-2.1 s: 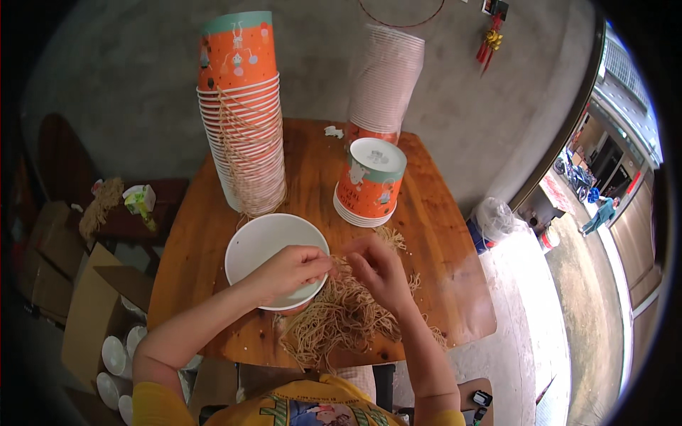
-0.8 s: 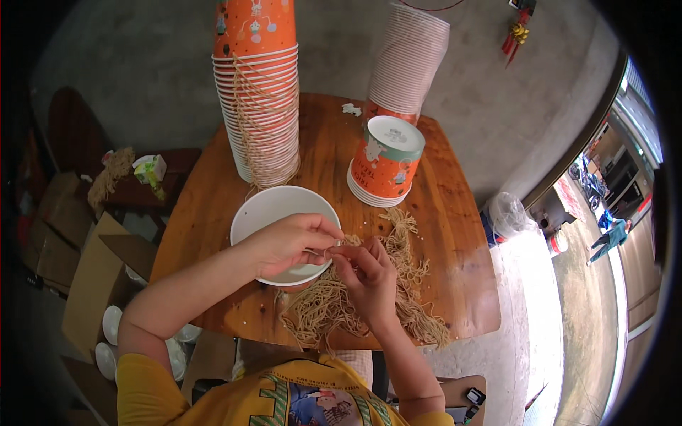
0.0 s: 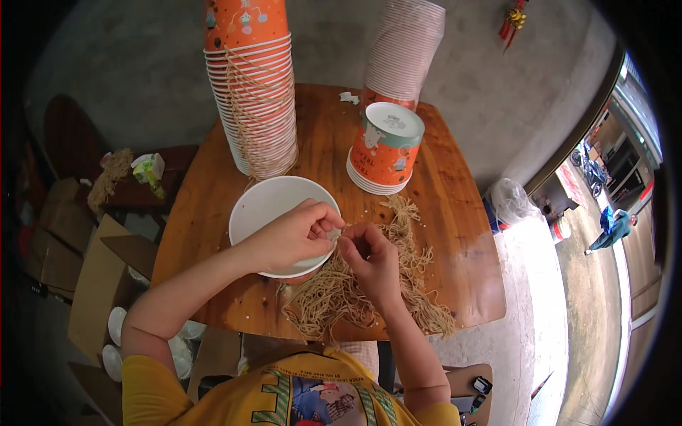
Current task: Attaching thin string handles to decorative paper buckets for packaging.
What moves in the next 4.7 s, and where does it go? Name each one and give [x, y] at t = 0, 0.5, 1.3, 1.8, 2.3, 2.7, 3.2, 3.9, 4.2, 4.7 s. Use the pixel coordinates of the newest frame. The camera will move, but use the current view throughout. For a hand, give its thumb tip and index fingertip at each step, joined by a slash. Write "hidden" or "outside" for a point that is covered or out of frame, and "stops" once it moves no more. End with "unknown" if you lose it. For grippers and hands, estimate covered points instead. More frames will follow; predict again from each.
thin tan string: [338, 234] [333, 244] [327, 245] [336, 234] [337, 239] [336, 240] [339, 241] [345, 240] [341, 240] [337, 244]
left hand: [330, 245]/[338, 228] [325, 245]/[322, 237] [321, 240]/[316, 235] [326, 237]/[326, 215] [329, 237]/[334, 208] [331, 238]/[336, 209] [333, 236]/[338, 206] [338, 239]/[350, 213] [335, 237]/[343, 214] [325, 242]/[328, 230]
right hand: [342, 242]/[347, 241] [336, 250]/[346, 246] [332, 253]/[340, 250] [340, 237]/[343, 238] [340, 246]/[349, 240] stops

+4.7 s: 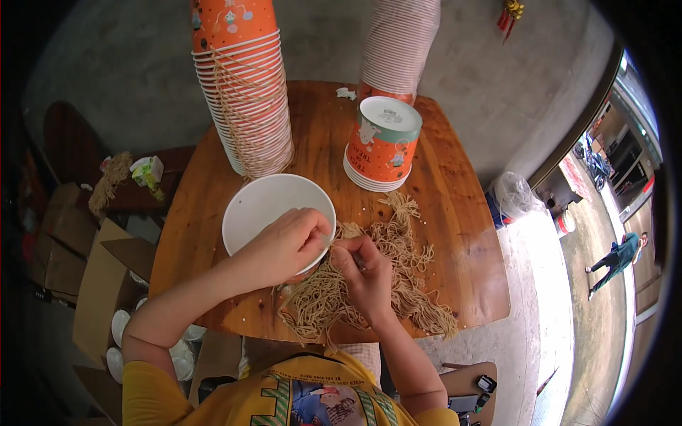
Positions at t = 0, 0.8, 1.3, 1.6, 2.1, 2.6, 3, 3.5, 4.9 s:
thin tan string: [330, 245] [324, 247] [328, 249] [330, 247] [328, 252] [330, 247] [327, 243] [329, 251] [284, 270]
left hand: [318, 243]/[321, 231] [313, 244]/[313, 238] [315, 243]/[316, 235] [321, 249]/[321, 241] [324, 247]/[318, 243] [320, 242]/[318, 237] [321, 242]/[321, 233] [321, 245]/[322, 235] [279, 266]/[291, 272]
right hand: [335, 251]/[338, 249] [331, 256]/[338, 250] [336, 255]/[339, 253] [337, 256]/[338, 253] [330, 261]/[339, 250] [334, 261]/[342, 254] [324, 257]/[337, 239] [334, 254]/[343, 252] [288, 296]/[290, 292]

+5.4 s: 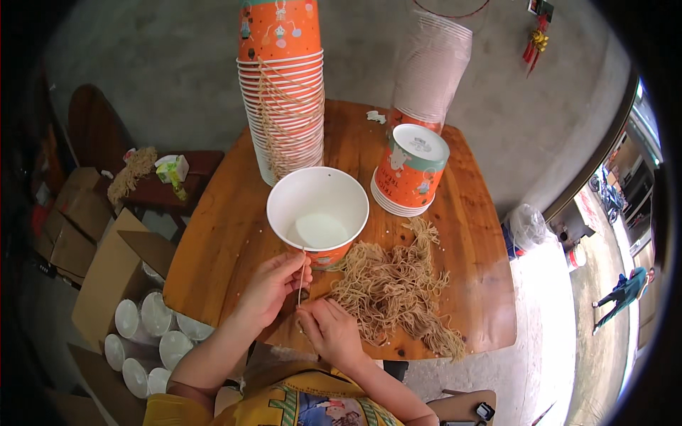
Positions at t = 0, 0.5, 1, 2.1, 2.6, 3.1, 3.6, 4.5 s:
orange paper bucket: [318, 216] [318, 216] [307, 214] [302, 206] [311, 201] [294, 220] [314, 224] [307, 222]
thin tan string: [302, 282] [309, 267] [367, 237] [305, 237] [339, 240] [347, 216] [337, 218] [332, 223]
left hand: [300, 253]/[307, 261] [292, 265]/[296, 260] [299, 223]/[286, 221] [333, 277]/[328, 274] [303, 246]/[303, 225] [237, 235]/[254, 225] [326, 282]/[338, 262] [317, 261]/[326, 248]
right hand: [301, 316]/[304, 311] [315, 309]/[321, 287] [444, 271]/[424, 254] [349, 284]/[351, 281] [420, 220]/[416, 223] [421, 213]/[416, 216] [340, 277]/[344, 277] [334, 264]/[340, 261]

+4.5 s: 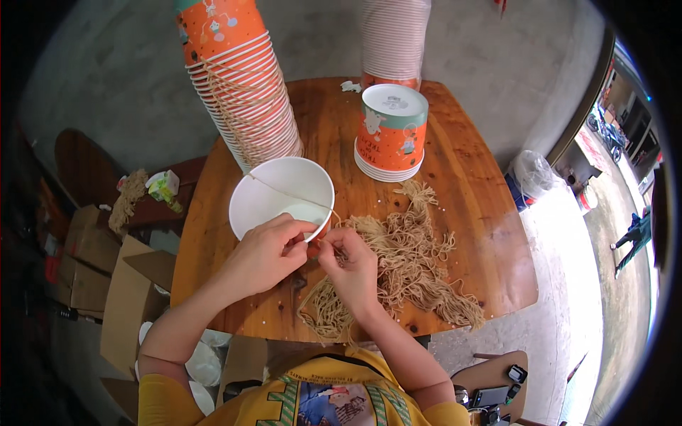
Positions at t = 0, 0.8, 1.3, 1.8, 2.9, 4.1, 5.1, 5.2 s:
thin tan string: [313, 203] [311, 199] [308, 197] [311, 198] [284, 190] [280, 192] stops
left hand: [302, 247]/[311, 231] [308, 227]/[315, 231] [307, 231]/[316, 229] [307, 213]/[303, 214] [326, 206]/[327, 208] [333, 213]/[339, 215] [328, 225]/[333, 214] [329, 224]/[334, 216]
right hand: [324, 246]/[329, 242] [324, 239]/[329, 236] [320, 238]/[329, 232] [332, 232]/[337, 227] [346, 219]/[344, 208] [336, 235]/[338, 225] [340, 227]/[343, 221] [338, 226]/[343, 222]

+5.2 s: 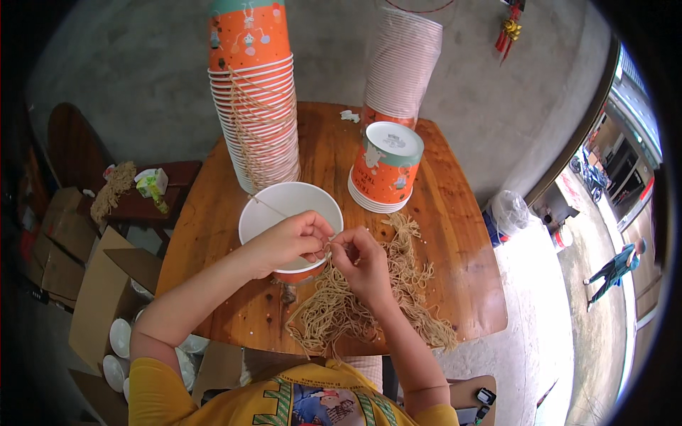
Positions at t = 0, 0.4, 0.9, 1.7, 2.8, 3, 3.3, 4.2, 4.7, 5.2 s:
left hand: [325, 245]/[329, 238] [326, 254]/[329, 247] [321, 248]/[317, 242] [325, 245]/[321, 236] [326, 240]/[324, 223] [327, 241]/[326, 224] [328, 241]/[325, 224] [330, 244]/[333, 229] [330, 243]/[333, 229] [331, 245]/[334, 236]

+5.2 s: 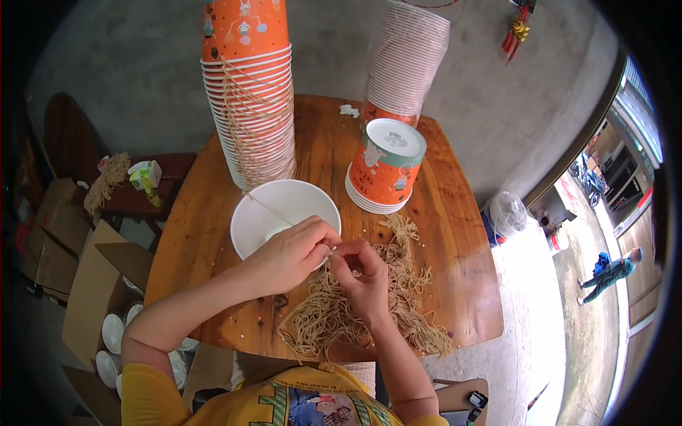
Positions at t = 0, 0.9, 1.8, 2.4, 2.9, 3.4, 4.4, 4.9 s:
orange paper bucket: [286, 229] [286, 229] [286, 229] [276, 211] [289, 213] [291, 214] [285, 115] outside
thin tan string: [285, 220] [288, 219] [281, 212] [296, 228] [302, 232] [296, 240] [289, 77] [292, 2]
left hand: [325, 250]/[329, 240] [323, 255]/[318, 248] [315, 242]/[308, 238] [274, 255]/[274, 243] [292, 268]/[297, 274] [284, 248]/[284, 259] [238, 171]/[218, 76] outside
right hand: [333, 259]/[338, 254] [340, 260]/[344, 257] [323, 276]/[327, 273] [320, 286]/[319, 279] [299, 294]/[296, 285] [299, 307]/[290, 299] [352, 75]/[368, 94] outside

